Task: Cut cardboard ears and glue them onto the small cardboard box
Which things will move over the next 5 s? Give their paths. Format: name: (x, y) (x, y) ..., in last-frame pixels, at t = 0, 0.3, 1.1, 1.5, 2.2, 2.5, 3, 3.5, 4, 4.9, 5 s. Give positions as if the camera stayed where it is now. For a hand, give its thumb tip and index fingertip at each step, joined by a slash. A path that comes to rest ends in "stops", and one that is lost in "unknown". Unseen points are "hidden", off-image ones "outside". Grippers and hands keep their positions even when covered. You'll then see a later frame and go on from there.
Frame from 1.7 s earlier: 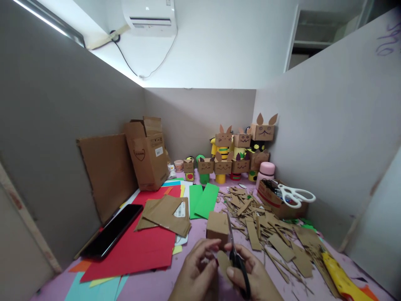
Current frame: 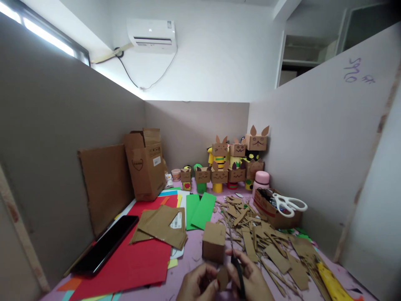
black-handled scissors: (236, 262) (243, 255) (245, 263) (246, 261) (246, 261) (246, 261) (246, 261) (246, 261) (246, 261) (246, 264) (248, 254)
leaf-shaped cardboard ear: (222, 278) (218, 271) (211, 261) (217, 286) (233, 263) (223, 273) (225, 281) outside stops
rectangular cardboard piece: hidden hidden (207, 299) (207, 299) (207, 299) (207, 299) (208, 296) (207, 281) (216, 275) (195, 256) (194, 254)
right hand: (226, 262)/(224, 253) (236, 251)/(234, 246) (252, 263)/(248, 270) (222, 273)/(224, 291) (238, 254)/(237, 266) (230, 262)/(230, 275) (227, 263)/(230, 280) (220, 279)/(219, 288) (220, 273)/(221, 289) (255, 270)/(247, 258) (253, 259)/(250, 245)

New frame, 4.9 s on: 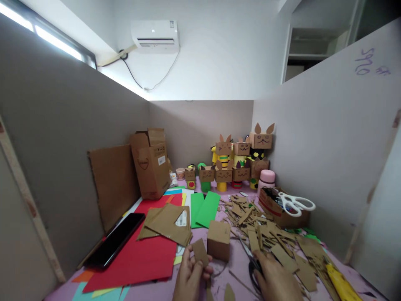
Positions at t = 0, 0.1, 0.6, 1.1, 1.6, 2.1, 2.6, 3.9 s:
black-handled scissors: (251, 262) (253, 252) (250, 246) (242, 253) (243, 260) (245, 260) (241, 263) (255, 250)
rectangular cardboard piece: (200, 253) (199, 250) (203, 256) (212, 265) (224, 276) (224, 271) (224, 281) hidden
left hand: (203, 254)/(196, 246) (203, 253)/(195, 246) (207, 256)/(203, 253) unknown
right hand: (261, 268)/(252, 256) (259, 257)/(255, 243) (253, 261)/(251, 239) (239, 257)/(238, 254) (229, 274)/(237, 256) (229, 267)/(238, 251) (229, 269)/(238, 253) (241, 250)/(246, 243)

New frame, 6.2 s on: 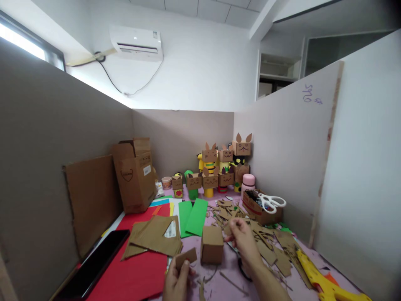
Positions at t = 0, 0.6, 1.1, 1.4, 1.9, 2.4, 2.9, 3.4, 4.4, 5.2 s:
leaf-shaped cardboard ear: (228, 229) (221, 230) (218, 234) (218, 234) (219, 235) (219, 235) (218, 235) (224, 235) (221, 236) (230, 230)
rectangular cardboard piece: (186, 258) (202, 233) stops
left hand: (190, 258)/(187, 255) (203, 231)/(204, 223) (205, 238)/(206, 222) (205, 239)/(202, 222) (204, 240)/(201, 223) unknown
right hand: (226, 219)/(229, 226) (221, 226)/(221, 228) (218, 238)/(216, 233) (218, 238)/(216, 231) (218, 239)/(217, 234) (219, 241)/(216, 225) (220, 241)/(215, 225) (222, 233)/(223, 228) (222, 234)/(221, 239) (222, 232)/(222, 227)

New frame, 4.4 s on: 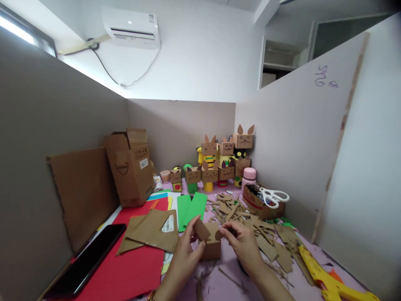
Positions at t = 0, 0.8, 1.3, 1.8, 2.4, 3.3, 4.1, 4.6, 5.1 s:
leaf-shaped cardboard ear: (219, 234) (229, 227) (216, 237) (219, 233) stops
left hand: (203, 241)/(200, 217) (208, 232)/(199, 217) (208, 233)/(200, 219) (204, 236)/(202, 219) (203, 238)/(203, 219) (205, 236)/(202, 222) (204, 235)/(202, 221) (206, 235)/(203, 221) (205, 239)/(204, 220)
right hand: (220, 229)/(220, 235) (220, 228)/(220, 222) (218, 230)/(217, 234) (219, 229)/(220, 237) stops

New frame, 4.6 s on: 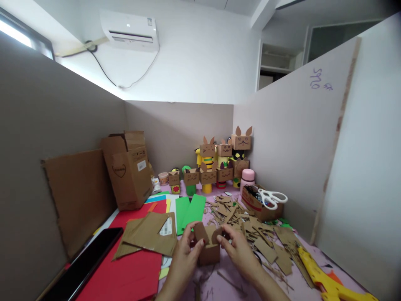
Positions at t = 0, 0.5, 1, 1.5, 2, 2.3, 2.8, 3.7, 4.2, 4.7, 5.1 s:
leaf-shaped cardboard ear: (217, 236) (216, 235) (216, 235) (217, 235) (216, 235) (216, 235) (216, 236) (217, 236) (216, 235) (216, 236) (214, 249)
rectangular cardboard piece: (201, 234) (202, 234) (202, 234) (202, 234) (202, 234) (202, 235) (202, 233) (202, 235) (202, 234) (200, 234) (185, 243)
left hand: (205, 238)/(202, 224) (203, 243)/(202, 222) (200, 245)/(202, 222) (204, 252)/(202, 222) (203, 245)/(202, 222) (203, 244)/(202, 222) (203, 245)/(202, 222) (203, 252)/(204, 222) (203, 252)/(204, 223) (200, 237)/(200, 223) (188, 242)/(178, 232)
right hand: (218, 237)/(217, 241) (218, 236)/(217, 240) (218, 237)/(216, 240) (219, 236)/(216, 238) (218, 236)/(216, 239) (218, 236)/(217, 240) (219, 239)/(216, 241) (218, 237)/(215, 239) (217, 236)/(216, 240) (216, 236)/(215, 240) (218, 248)/(221, 257)

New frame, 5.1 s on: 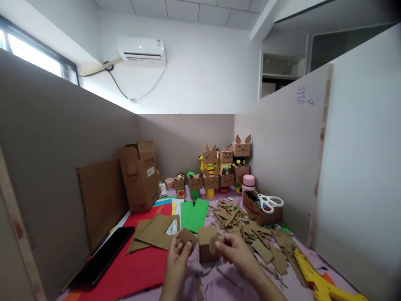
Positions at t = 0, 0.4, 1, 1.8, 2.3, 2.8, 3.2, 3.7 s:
black-handled scissors: (251, 255) (251, 255) (239, 249) (210, 264) (209, 269) stops
leaf-shaped cardboard ear: (214, 245) (215, 290) (215, 290) hidden hidden hidden hidden hidden
rectangular cardboard piece: (188, 239) (192, 251) (195, 257) (188, 253) (190, 255) stops
left hand: (191, 238)/(183, 230) (196, 251)/(185, 243) (200, 256)/(191, 253) (193, 250)/(188, 249) (197, 253)/(193, 251) (199, 253)/(196, 256) (197, 253)/(194, 249) (199, 255)/(198, 252)
right hand: (216, 244)/(219, 253) (230, 262)/(231, 266) (246, 252)/(240, 247) (204, 281)/(205, 263) (201, 289)/(203, 274) unknown

